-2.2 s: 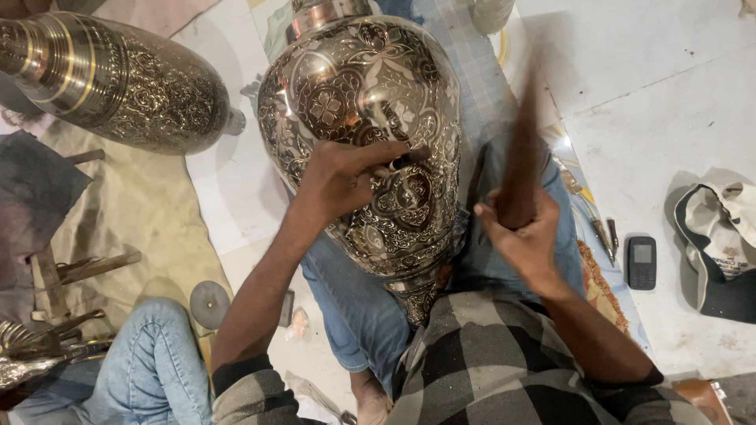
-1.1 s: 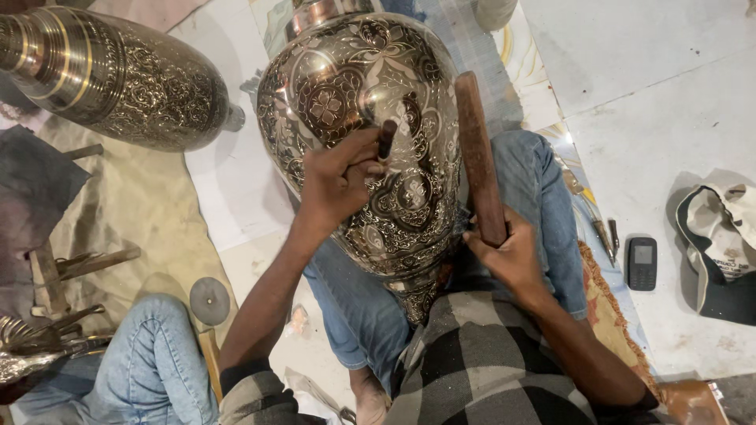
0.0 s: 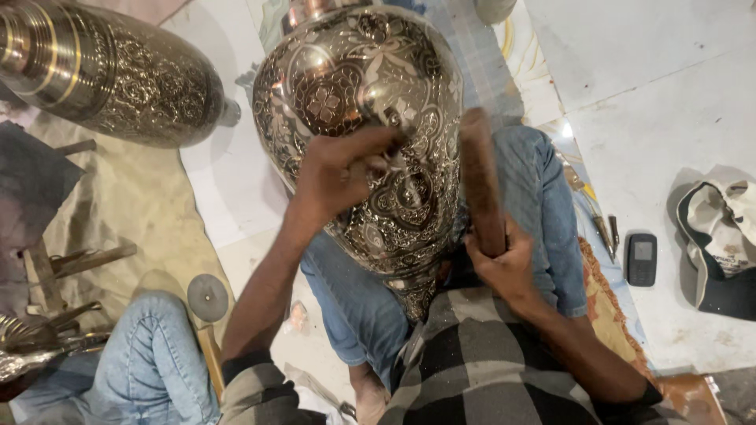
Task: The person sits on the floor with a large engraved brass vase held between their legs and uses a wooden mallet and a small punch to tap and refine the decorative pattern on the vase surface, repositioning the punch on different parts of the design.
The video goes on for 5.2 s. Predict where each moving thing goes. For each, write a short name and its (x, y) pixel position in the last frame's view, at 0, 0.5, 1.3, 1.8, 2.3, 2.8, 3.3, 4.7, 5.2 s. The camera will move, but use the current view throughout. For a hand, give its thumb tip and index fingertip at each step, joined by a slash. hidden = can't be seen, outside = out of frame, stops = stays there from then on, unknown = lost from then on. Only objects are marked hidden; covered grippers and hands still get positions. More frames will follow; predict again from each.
wooden stick mallet: (482, 187) (456, 129) (417, 93) (417, 126) (460, 83) (422, 113) (535, 170) (501, 197) (501, 201)
small dark metal punch: (391, 145) (386, 147) (389, 148) (390, 155) (398, 147) (396, 150) (464, 224) hidden hidden
left hand: (369, 150)/(402, 135) (357, 158)/(378, 131) (358, 163)/(382, 137) (354, 165)/(383, 138) (358, 162)/(388, 140) (359, 161)/(389, 143) (453, 248)/(450, 218) (429, 204)/(434, 204) (446, 228)/(445, 194)
right hand: (468, 232)/(480, 217) (478, 205)/(487, 178) (489, 173)/(501, 149) (502, 184)/(496, 155) (479, 176)/(479, 143) (507, 185)/(508, 158) (470, 234)/(472, 212) (459, 241)/(464, 226) (459, 241)/(465, 225)

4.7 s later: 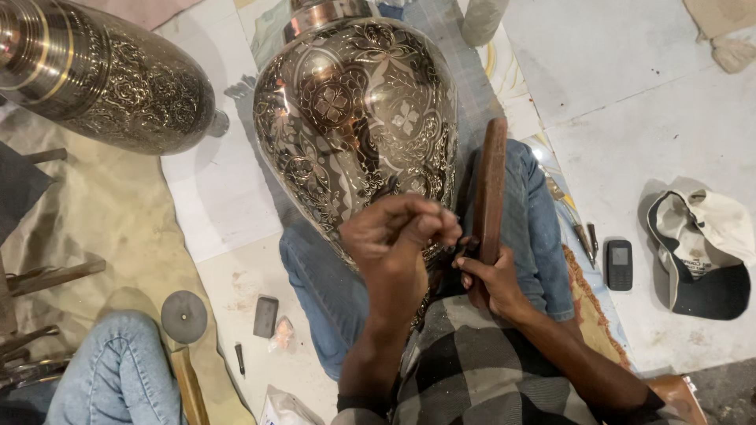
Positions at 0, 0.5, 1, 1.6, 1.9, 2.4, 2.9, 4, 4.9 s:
left hand: (429, 205)/(434, 205) (444, 230)/(442, 197) (385, 373)/(381, 369) (388, 373)/(384, 371) (385, 373)/(380, 374) (395, 363)/(393, 365) (418, 219)/(437, 220) (467, 231)/(440, 193) (351, 215)/(349, 191)
right hand: (450, 249)/(454, 235) (449, 250)/(454, 234) (439, 257)/(442, 238) (446, 250)/(449, 231) (444, 251)/(448, 232) (443, 249)/(446, 232) (447, 249)/(453, 233) (457, 255)/(459, 237) (451, 267)/(462, 229)

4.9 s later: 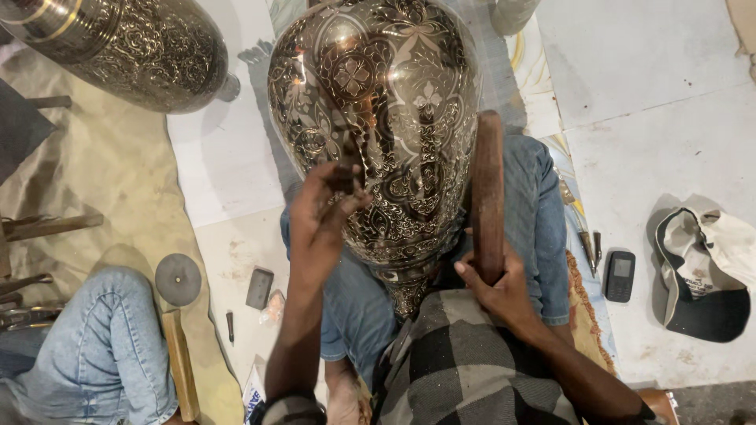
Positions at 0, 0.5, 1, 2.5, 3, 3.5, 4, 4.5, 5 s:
wooden stick mallet: (489, 201) (496, 204) (503, 155) (503, 94) (468, 114) (486, 116) (472, 115) (513, 157) (576, 217)
small dark metal punch: (346, 175) (406, 126) (426, 142) (423, 143) (422, 145) (426, 147) (423, 143) (439, 156) (439, 167)
left hand: (357, 196)/(358, 172) (379, 140)/(408, 104) (382, 154)/(421, 124) (383, 159)/(416, 128) (376, 163)/(415, 130) (379, 157)/(422, 131) (376, 155)/(420, 131) (390, 154)/(442, 148) (396, 160)/(447, 155)
right hand: (451, 260)/(467, 224) (466, 253)/(482, 229) (488, 213)/(502, 201) (506, 175)/(507, 159) (511, 175)/(513, 153) (498, 178)/(496, 150) (510, 174)/(518, 155) (503, 206)/(510, 201) (499, 217)/(513, 220)

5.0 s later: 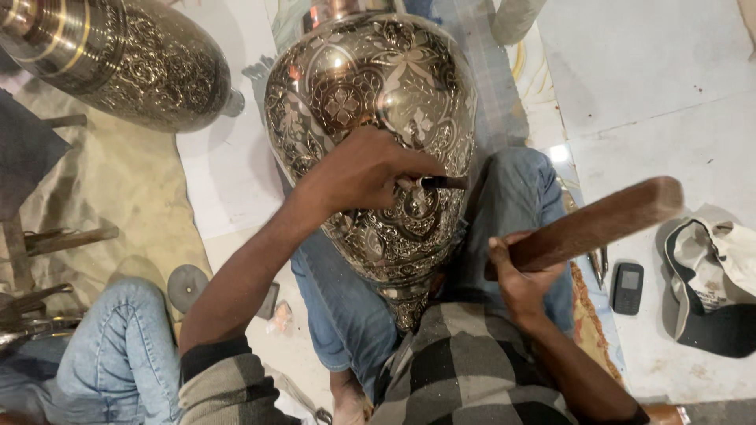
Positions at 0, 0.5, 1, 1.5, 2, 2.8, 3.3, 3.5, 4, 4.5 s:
wooden stick mallet: (579, 231) (539, 223) (502, 212) (445, 133) (333, 104) (351, 115) (318, 98) (328, 102) (357, 92) (373, 104)
small dark metal punch: (439, 182) (383, 125) (377, 124) (370, 133) (359, 141) (365, 146) (362, 142) (364, 142) (367, 132) (372, 138)
left hand: (397, 175)/(446, 170) (385, 148)/(394, 120) (379, 141)/(379, 119) (367, 151)/(359, 126) (367, 144)/(349, 126) (366, 157)/(355, 127) (358, 154)/(353, 122) (357, 153)/(360, 124) (356, 151)/(359, 122) (359, 141)/(367, 120)
right hand: (501, 231)/(515, 233) (500, 269)/(514, 255) (481, 277)/(503, 241) (503, 228)/(502, 174) (472, 150)/(447, 100) (489, 135)/(461, 92) (462, 144)/(444, 105) (470, 144)/(448, 104) (485, 145)/(469, 84) (488, 148)/(475, 100)

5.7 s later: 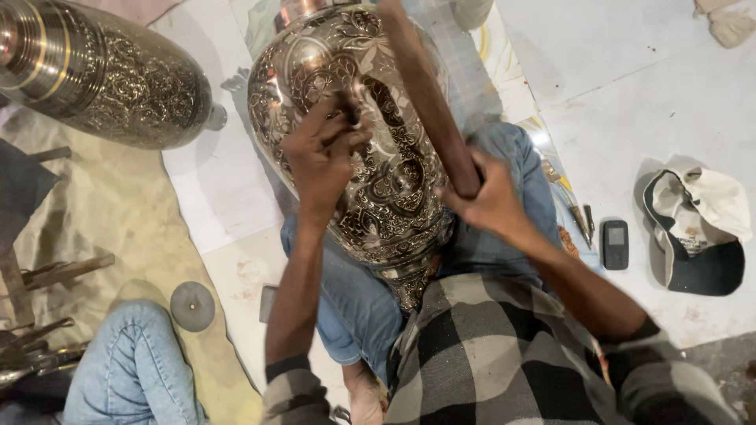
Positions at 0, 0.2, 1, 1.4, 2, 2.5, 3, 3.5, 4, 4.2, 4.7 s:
wooden stick mallet: (430, 104) (448, 148) (400, 100) (401, 99) (415, 94) (462, 76) (462, 102) (479, 103) (501, 104) (583, 44) (481, 113)
small dark metal punch: (351, 112) (364, 115) (369, 127) (373, 127) (381, 128) (398, 120) (408, 123) (411, 131) (403, 124) stops
left hand: (348, 126)/(350, 97) (340, 132)/(361, 102) (343, 133)/(372, 108) (346, 134)/(377, 105) (350, 135)/(387, 109) (361, 131)/(394, 111) (375, 131)/(406, 115) (372, 137)/(413, 124) (362, 139)/(398, 115) (361, 140)/(398, 110) (373, 141)/(403, 120)
right hand: (431, 190)/(443, 159) (442, 209)/(457, 193) (488, 156)/(489, 131) (486, 155)/(488, 132) (482, 161)/(485, 133) (485, 164)/(491, 146) (494, 170)/(496, 150) (491, 173)/(496, 161) (496, 164)/(501, 149) (496, 154)/(507, 142) (490, 184)/(499, 171)

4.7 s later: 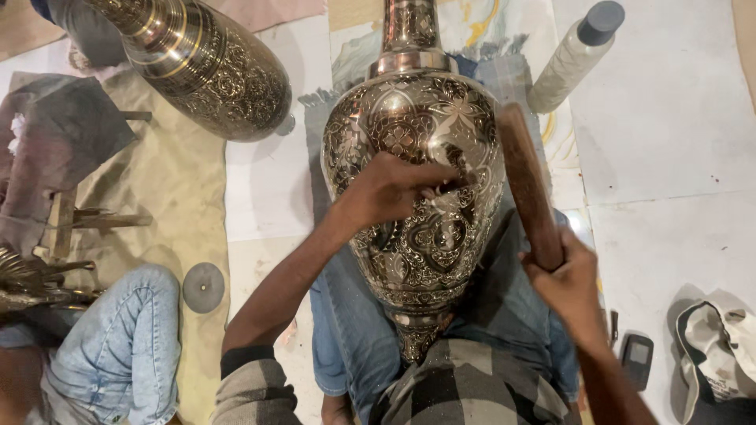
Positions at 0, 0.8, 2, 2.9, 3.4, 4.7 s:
wooden stick mallet: (530, 191) (583, 229) (566, 262) (606, 283) (541, 250) (394, 169)
small dark metal punch: (454, 183) (470, 193) (478, 204) (483, 200) (465, 160) (401, 201)
left hand: (421, 188)/(457, 178) (435, 182)/(476, 185) (452, 188)/(483, 198) (462, 188)/(490, 192) (457, 166)/(478, 146) (404, 187)/(404, 174)
right hand: (521, 260)/(534, 250) (538, 274)/(546, 268) (521, 284)/(529, 284) (523, 280)/(531, 280) (513, 289)/(523, 281) (479, 185)/(440, 138)

